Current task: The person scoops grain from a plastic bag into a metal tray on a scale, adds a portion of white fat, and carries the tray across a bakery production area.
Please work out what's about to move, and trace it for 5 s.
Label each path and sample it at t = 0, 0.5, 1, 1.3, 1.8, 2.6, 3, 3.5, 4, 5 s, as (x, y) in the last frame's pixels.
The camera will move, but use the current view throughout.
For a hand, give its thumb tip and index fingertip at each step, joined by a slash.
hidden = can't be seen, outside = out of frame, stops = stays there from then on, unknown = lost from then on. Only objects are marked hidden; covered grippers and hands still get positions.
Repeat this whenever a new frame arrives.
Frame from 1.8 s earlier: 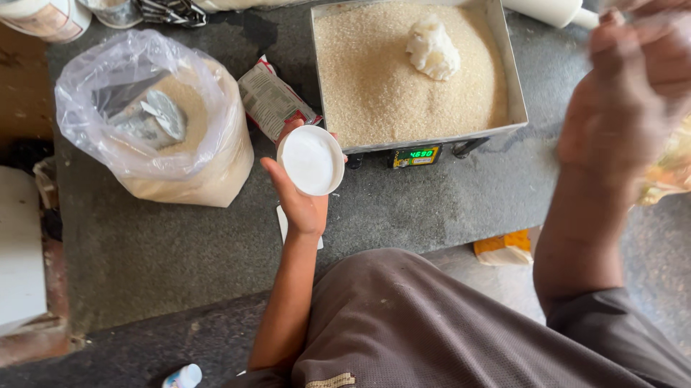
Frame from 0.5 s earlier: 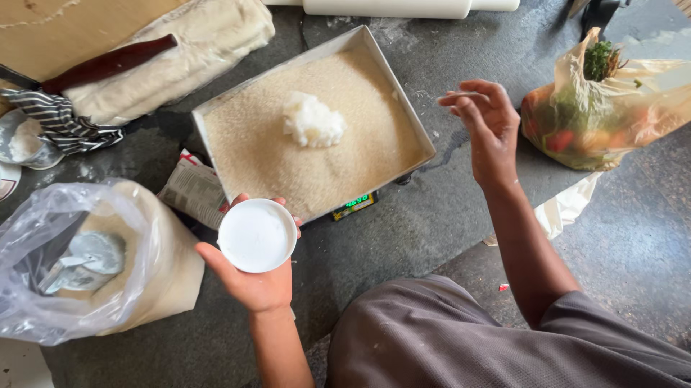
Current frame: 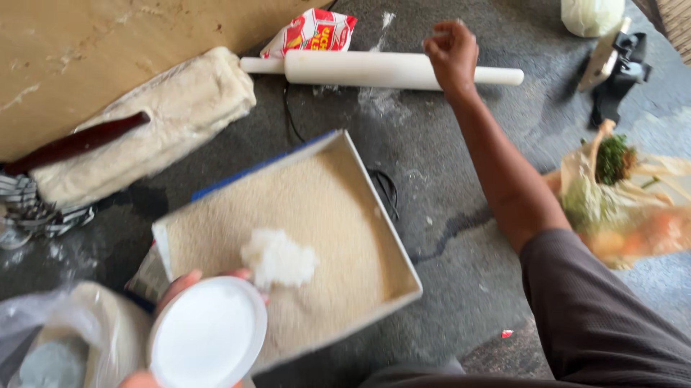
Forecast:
small round white plastic lid: (208, 334) (189, 313) (168, 290) (169, 376) outside outside outside outside outside outside

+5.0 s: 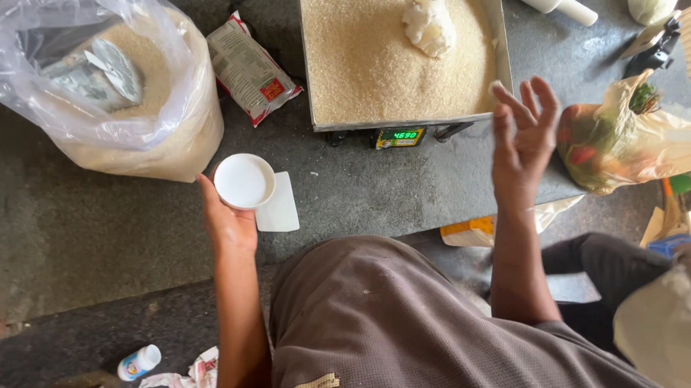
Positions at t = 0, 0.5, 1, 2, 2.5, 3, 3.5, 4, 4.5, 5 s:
small round white plastic lid: (244, 181) (210, 201) (204, 205) stops
metal tray of grain with white fat: (403, 52) (403, 52) (403, 52) (403, 52) (403, 52) (389, 52) (383, 57) (366, 96) (353, 111) (344, 124)
left hand: (194, 178)/(221, 163) (182, 187)/(167, 186) (184, 211)/(178, 210) (185, 207)/(179, 209) (251, 158)/(247, 150) (284, 120)/(282, 116) (375, 112)/(361, 131) (288, 120)/(296, 132) (265, 117)/(284, 132) (251, 172)/(280, 167)

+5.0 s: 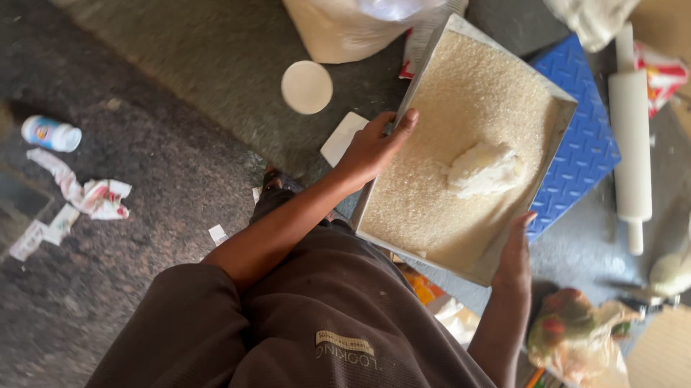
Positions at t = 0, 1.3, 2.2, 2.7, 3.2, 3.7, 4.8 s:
metal tray of grain with white fat: (466, 151) (106, 205) (146, 58) (136, 45) (127, 19) (108, 21) outside
black and white striped cloth: outside outside outside outside (459, 87) (333, 100) hidden
left hand: (410, 115)/(404, 131) (8, 231)/(66, 215) (55, 76)/(77, 80) (34, 77)/(67, 81) (37, 50)/(87, 61) (26, 46)/(90, 70) outside
right hand: (529, 216)/(522, 215) (236, 176)/(246, 184) unknown

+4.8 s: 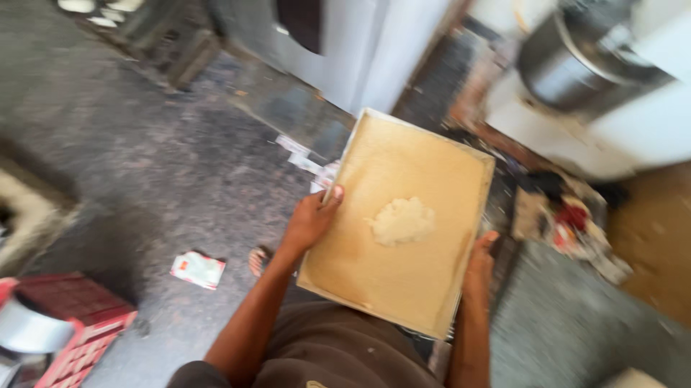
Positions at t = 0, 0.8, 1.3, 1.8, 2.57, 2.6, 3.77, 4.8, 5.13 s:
metal tray of grain with white fat: (397, 221) (185, 151) outside outside outside outside outside outside outside
left hand: (340, 189)/(333, 204) (68, 167)/(100, 191) outside outside outside outside outside outside outside
right hand: (484, 234)/(450, 236) (249, 108)/(259, 129) outside outside outside outside outside outside outside

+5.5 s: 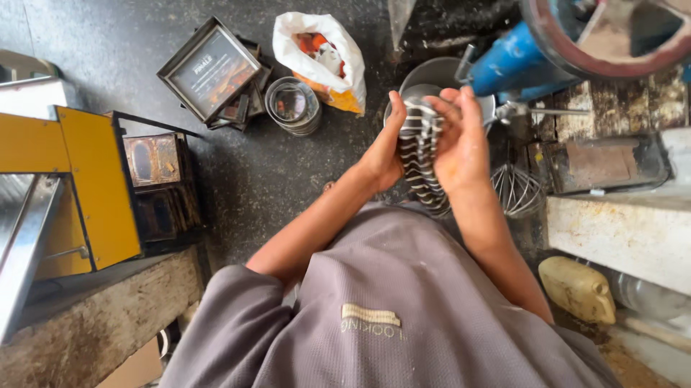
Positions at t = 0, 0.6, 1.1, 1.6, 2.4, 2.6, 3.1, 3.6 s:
black and white striped cloth: (421, 151) (233, 154) (276, 120) (254, 120) (219, 156) (254, 133) (217, 161) (309, 118)
left hand: (395, 102)/(424, 114) (196, 134)/(233, 124) (273, 96)/(284, 96) (221, 91)/(254, 89) (201, 135)/(230, 117) (233, 118)/(246, 104) (199, 155)/(221, 145) (272, 134)/(287, 120)
right hand: (465, 99)/(445, 99) (257, 210)/(251, 143) (296, 152)/(296, 141) (257, 113)/(249, 48) (242, 182)/(170, 117) (273, 172)/(242, 117) (244, 256)/(199, 207) (234, 253)/(179, 176)

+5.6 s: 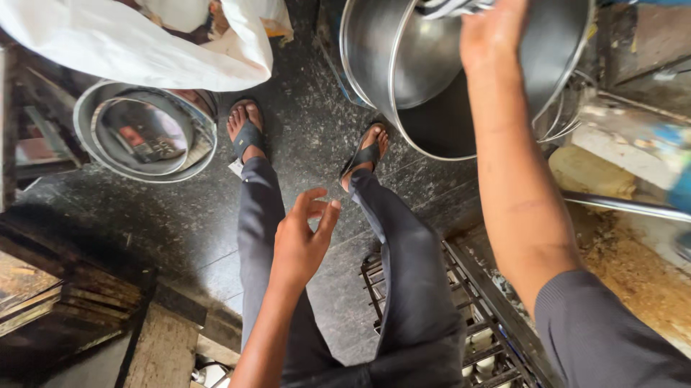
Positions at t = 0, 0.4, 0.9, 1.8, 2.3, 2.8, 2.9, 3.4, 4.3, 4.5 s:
black and white striped cloth: (453, 8) (503, 84) (501, 73) (497, 43) (434, 102) (411, 101) (404, 100) (350, 98) outside outside
white and orange sack of rubbish: (151, 38) (151, 38) (151, 38) (151, 38) (151, 38) (151, 38) (151, 38) (151, 38) outside outside
left hand: (336, 203)/(322, 191) (342, 160)/(333, 153) (330, 151)/(324, 148) (322, 149)/(322, 148) (324, 140)/(326, 141) (335, 131)/(336, 136) (333, 136)/(335, 139) (129, 104)/(129, 109) outside (2, 52)/outside
right hand: outside (465, 89)/(470, 77) (442, 57)/(445, 41) (510, 47)/(544, 41) (441, 101)/(449, 90) (410, 72)/(410, 62) (409, 79)/(406, 67) (375, 76)/(366, 59) outside outside

